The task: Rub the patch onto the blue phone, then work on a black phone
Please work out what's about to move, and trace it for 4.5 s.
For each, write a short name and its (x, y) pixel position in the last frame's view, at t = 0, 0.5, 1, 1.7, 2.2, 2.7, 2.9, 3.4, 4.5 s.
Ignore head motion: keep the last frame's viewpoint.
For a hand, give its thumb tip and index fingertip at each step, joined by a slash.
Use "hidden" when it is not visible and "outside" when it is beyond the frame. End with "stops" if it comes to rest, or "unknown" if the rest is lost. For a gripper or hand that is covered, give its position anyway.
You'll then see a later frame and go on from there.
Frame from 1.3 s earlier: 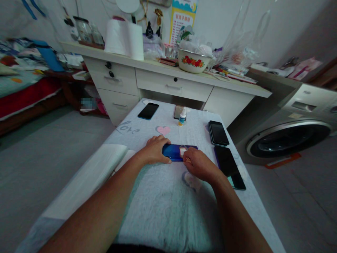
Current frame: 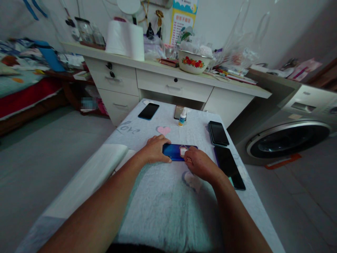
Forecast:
small white wipe: hidden hidden (201, 161) hidden hidden hidden hidden (192, 156) (196, 146)
right hand: (187, 159)/(186, 163) (198, 159)/(196, 163) (204, 159)/(202, 162) (191, 157)/(189, 160) (191, 154)/(190, 154) (189, 155)/(188, 156) (188, 156)/(187, 158) (193, 156)/(192, 156) (198, 147)/(197, 147)

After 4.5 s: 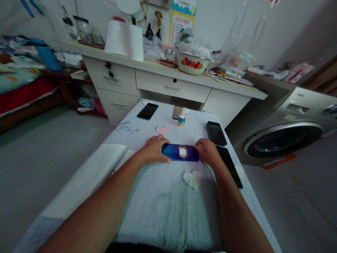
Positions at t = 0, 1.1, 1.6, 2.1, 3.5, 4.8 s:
small white wipe: (195, 146) (192, 161) (183, 158) (187, 154) hidden (193, 144)
right hand: (197, 146)/(196, 147) (195, 160)/(192, 162) (186, 157)/(184, 160) (189, 153)/(188, 155) (190, 143)/(188, 145) (195, 144)/(192, 146)

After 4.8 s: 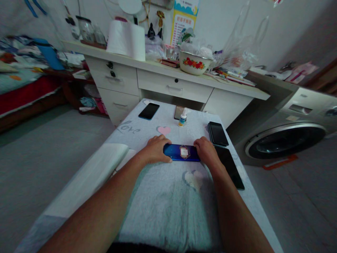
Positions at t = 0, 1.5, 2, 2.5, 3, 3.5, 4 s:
small white wipe: (194, 145) (190, 156) (187, 149) hidden hidden hidden hidden
right hand: (196, 144)/(194, 146) (194, 157)/(190, 157) (190, 150)/(187, 150) (186, 144)/(185, 146) (178, 143)/(176, 146) (182, 143)/(180, 145) (173, 143)/(171, 145)

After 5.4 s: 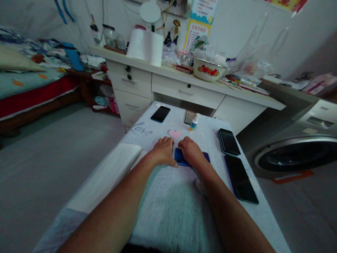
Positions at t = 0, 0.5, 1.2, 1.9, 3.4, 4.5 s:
right hand: (181, 147)/(179, 149) (177, 148)/(175, 151) (177, 153)/(174, 157) (177, 155)/(174, 157) (185, 150)/(182, 152) (179, 158)/(177, 161)

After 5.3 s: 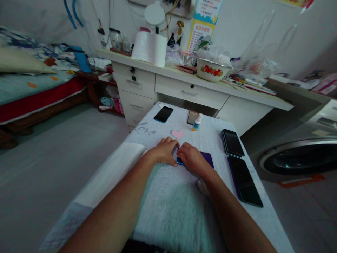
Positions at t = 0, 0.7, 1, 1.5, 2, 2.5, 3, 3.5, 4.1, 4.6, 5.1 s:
small white wipe: hidden (178, 164) (185, 165) (181, 164) (192, 165) (184, 162) (185, 154) (185, 156) hidden hidden (192, 156)
right hand: (180, 155)/(177, 158) (182, 163)/(178, 166) (189, 164)/(184, 167) (185, 163)/(182, 163) (195, 163)/(193, 166) (186, 159)/(184, 161) (187, 152)/(185, 154) (186, 155)/(185, 156) (186, 148)/(185, 150) (192, 149)/(191, 150) (195, 155)/(193, 156)

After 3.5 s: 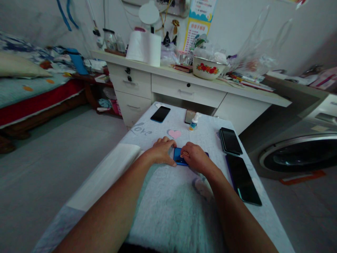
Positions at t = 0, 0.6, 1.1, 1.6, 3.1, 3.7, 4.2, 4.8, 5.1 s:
small white wipe: (181, 156) hidden hidden (189, 156) (181, 154) hidden hidden hidden (190, 152)
right hand: (183, 155)/(182, 156) (183, 148)/(182, 149) (189, 148)/(187, 150) (191, 154)/(189, 155) (183, 153)/(182, 154) (190, 147)/(189, 148) (184, 147)/(182, 149) (191, 148)/(190, 150) (191, 151)/(190, 152)

